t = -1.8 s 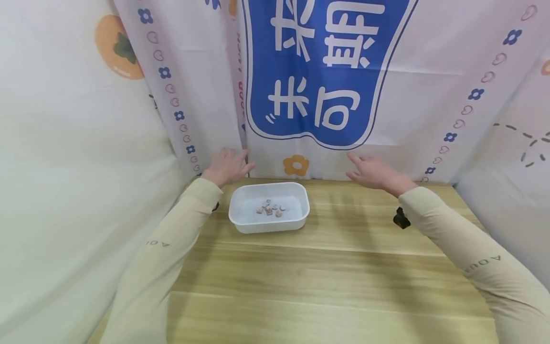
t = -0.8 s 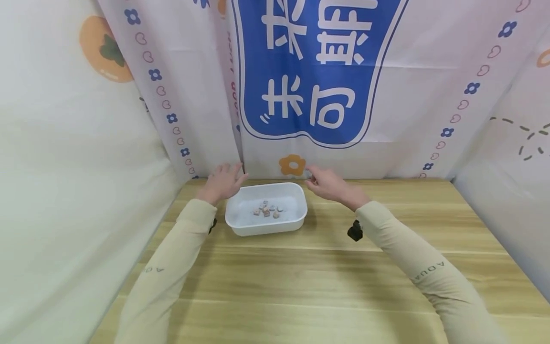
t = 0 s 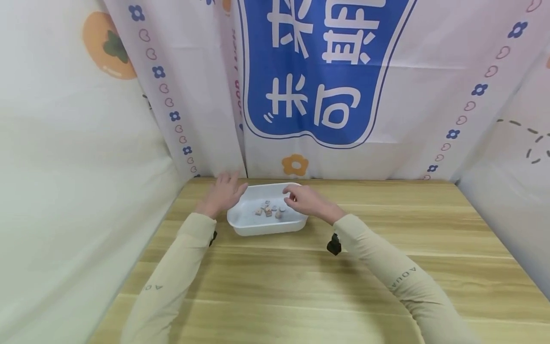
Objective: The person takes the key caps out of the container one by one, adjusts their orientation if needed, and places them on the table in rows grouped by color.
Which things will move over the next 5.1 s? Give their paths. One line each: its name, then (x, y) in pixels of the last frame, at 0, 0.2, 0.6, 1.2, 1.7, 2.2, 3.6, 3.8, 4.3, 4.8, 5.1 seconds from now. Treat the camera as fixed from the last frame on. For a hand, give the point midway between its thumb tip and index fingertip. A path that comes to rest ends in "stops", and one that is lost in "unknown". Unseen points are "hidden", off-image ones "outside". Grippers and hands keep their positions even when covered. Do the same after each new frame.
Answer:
beige key cap: (278, 215) (278, 215) (278, 215) hidden hidden hidden (286, 199) (288, 200) (294, 205) (302, 214) (305, 221)
left hand: (235, 178) (234, 181) (233, 184) (235, 190) stops
right hand: (276, 196) (271, 199) (267, 205) (267, 213) (267, 215) (267, 215) (277, 202) (280, 203) (285, 207) (293, 216) (296, 223)

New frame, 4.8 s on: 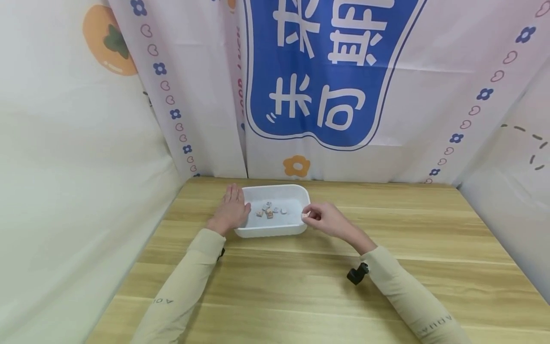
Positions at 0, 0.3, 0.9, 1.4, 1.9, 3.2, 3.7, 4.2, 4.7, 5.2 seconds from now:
beige key cap: (304, 216) (308, 224) (313, 237) (315, 244) stops
right hand: (295, 218) (298, 225) (304, 239) (306, 246) (305, 246) (293, 232) (281, 219) (274, 213) (268, 214) (261, 216)

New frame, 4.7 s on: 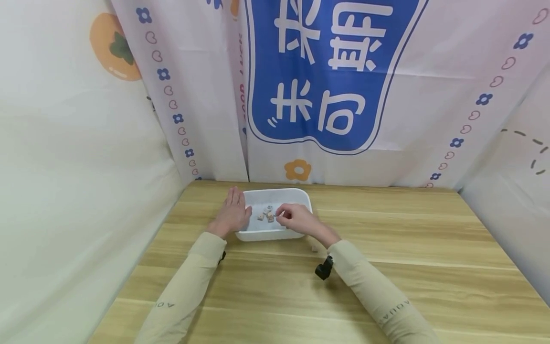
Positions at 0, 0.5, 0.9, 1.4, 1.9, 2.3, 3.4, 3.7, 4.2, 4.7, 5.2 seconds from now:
beige key cap: (271, 219) (271, 219) (271, 219) (271, 219) (270, 218) (268, 216) (271, 209) (273, 207) (282, 210) (293, 215) (310, 223)
right hand: (269, 218) (262, 219) (261, 220) (259, 220) (259, 220) (257, 219) (260, 211) (263, 210) (271, 213) (284, 216) (300, 224)

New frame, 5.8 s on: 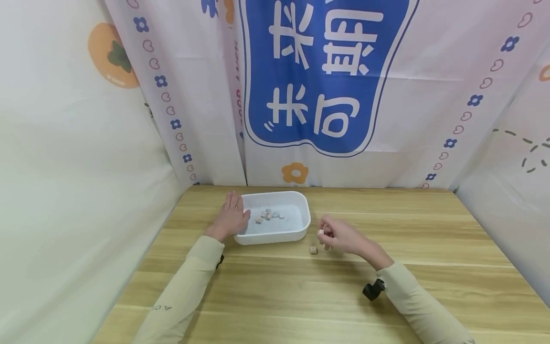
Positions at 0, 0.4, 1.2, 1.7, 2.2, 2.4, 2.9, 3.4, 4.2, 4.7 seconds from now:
beige key cap: (321, 232) (324, 238) (327, 245) (325, 249) stops
right hand: (310, 234) (314, 240) (319, 248) (318, 250) (315, 251) (315, 252) (315, 244) (306, 228) (282, 217) (266, 214)

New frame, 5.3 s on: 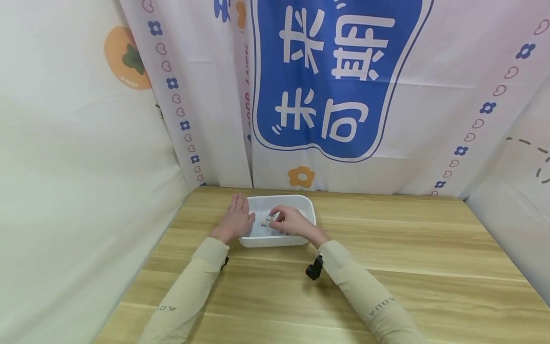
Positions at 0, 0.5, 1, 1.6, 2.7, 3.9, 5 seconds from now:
beige key cap: (264, 225) (264, 225) (264, 225) (263, 223) (264, 224) (272, 209) (289, 209)
right hand: (262, 220) (257, 221) (254, 221) (255, 222) (256, 225) (262, 210) (278, 211)

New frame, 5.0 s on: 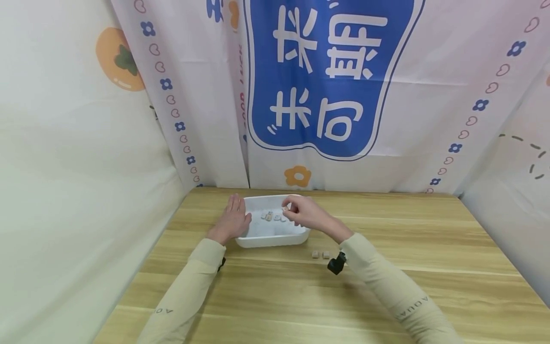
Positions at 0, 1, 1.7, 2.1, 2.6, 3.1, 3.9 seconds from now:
beige key cap: (285, 209) (314, 222) (331, 237) (336, 243) (337, 250) (337, 253) (337, 255)
right hand: (275, 211) (303, 224) (321, 239) (326, 245) (327, 251) (328, 255) (326, 256)

